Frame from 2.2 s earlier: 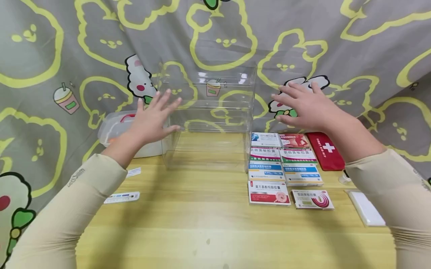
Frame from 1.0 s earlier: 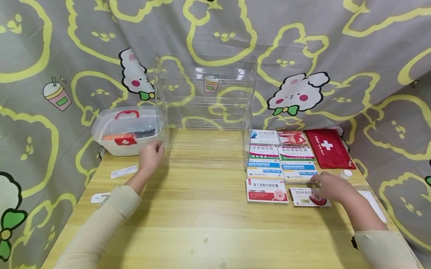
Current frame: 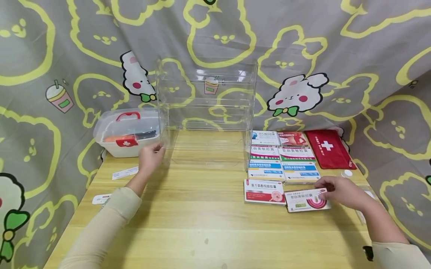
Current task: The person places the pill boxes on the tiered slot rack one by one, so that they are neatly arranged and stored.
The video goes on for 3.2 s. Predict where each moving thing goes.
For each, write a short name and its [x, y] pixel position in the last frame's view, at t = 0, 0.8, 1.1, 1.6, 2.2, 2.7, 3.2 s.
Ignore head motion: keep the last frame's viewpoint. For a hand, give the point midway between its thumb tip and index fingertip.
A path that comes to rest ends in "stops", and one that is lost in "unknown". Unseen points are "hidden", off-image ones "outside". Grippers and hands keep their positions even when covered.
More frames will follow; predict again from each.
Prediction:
white pill box with pink swirl: [307, 200] [277, 116] [248, 87] [202, 62] [182, 64] [174, 68] [177, 70]
right hand: [320, 193] [302, 114] [273, 84] [223, 57] [199, 54] [192, 55] [195, 59]

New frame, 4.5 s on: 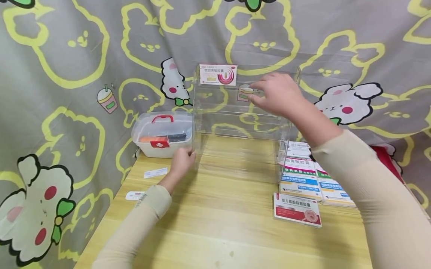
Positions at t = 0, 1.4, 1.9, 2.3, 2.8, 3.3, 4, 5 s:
red and white pill box: [297, 210] [297, 209] [299, 215] [307, 206] [307, 163] [300, 104] [271, 54] [270, 72]
right hand: [251, 92] [304, 210] [310, 219] [318, 206] [332, 168] [328, 104] [294, 46] [294, 56]

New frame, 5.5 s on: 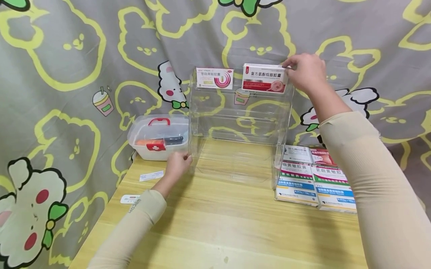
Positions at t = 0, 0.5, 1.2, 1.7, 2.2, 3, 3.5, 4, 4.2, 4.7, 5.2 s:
blue and white pill box: [336, 198] [336, 198] [336, 198] [336, 198] [336, 198] [340, 200] [342, 201] [346, 206] [348, 209] [356, 208] [342, 184]
right hand: [288, 64] [286, 63] [287, 67] [323, 69] [333, 140] [341, 200] [342, 201] unknown

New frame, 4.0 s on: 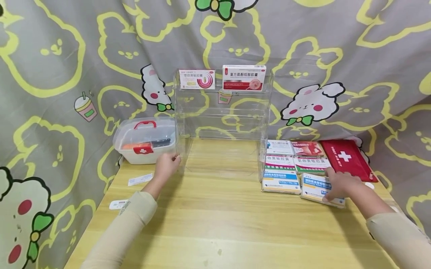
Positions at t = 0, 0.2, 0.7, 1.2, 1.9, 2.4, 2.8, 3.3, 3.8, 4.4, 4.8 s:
blue and white pill box: [322, 189] [323, 191] [328, 188] [314, 167] [293, 130] [267, 112] [244, 97] [229, 88] [209, 93] [199, 101] [198, 100]

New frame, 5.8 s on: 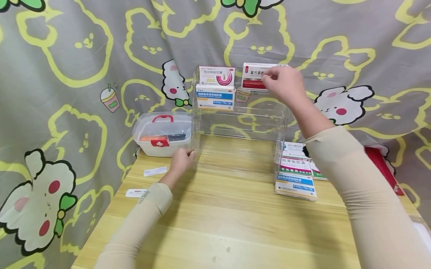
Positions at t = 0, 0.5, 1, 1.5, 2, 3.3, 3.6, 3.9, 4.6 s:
blue and white pill box: [295, 186] [295, 186] [295, 186] [295, 186] [300, 187] [316, 174] [317, 154] [309, 135] [276, 80]
right hand: [265, 75] [314, 89] [313, 151] [308, 182] [306, 187] [334, 168] [338, 148] [332, 130] [301, 76]

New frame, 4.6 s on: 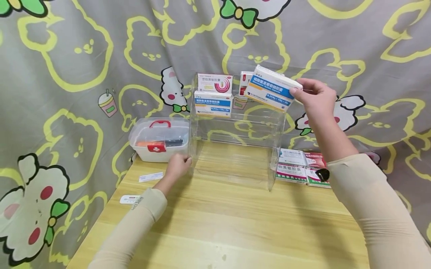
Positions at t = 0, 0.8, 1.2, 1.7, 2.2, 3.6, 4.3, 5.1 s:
blue and white pill box: [273, 88] [259, 101] [259, 105] [257, 106] stops
white pill box with green and magenta stripes: [317, 178] [317, 178] [317, 178] [317, 178] [317, 178] [317, 178] [321, 174] [325, 169]
right hand: [296, 85] [277, 93] [276, 95] [277, 100] [277, 97] [326, 172] unknown

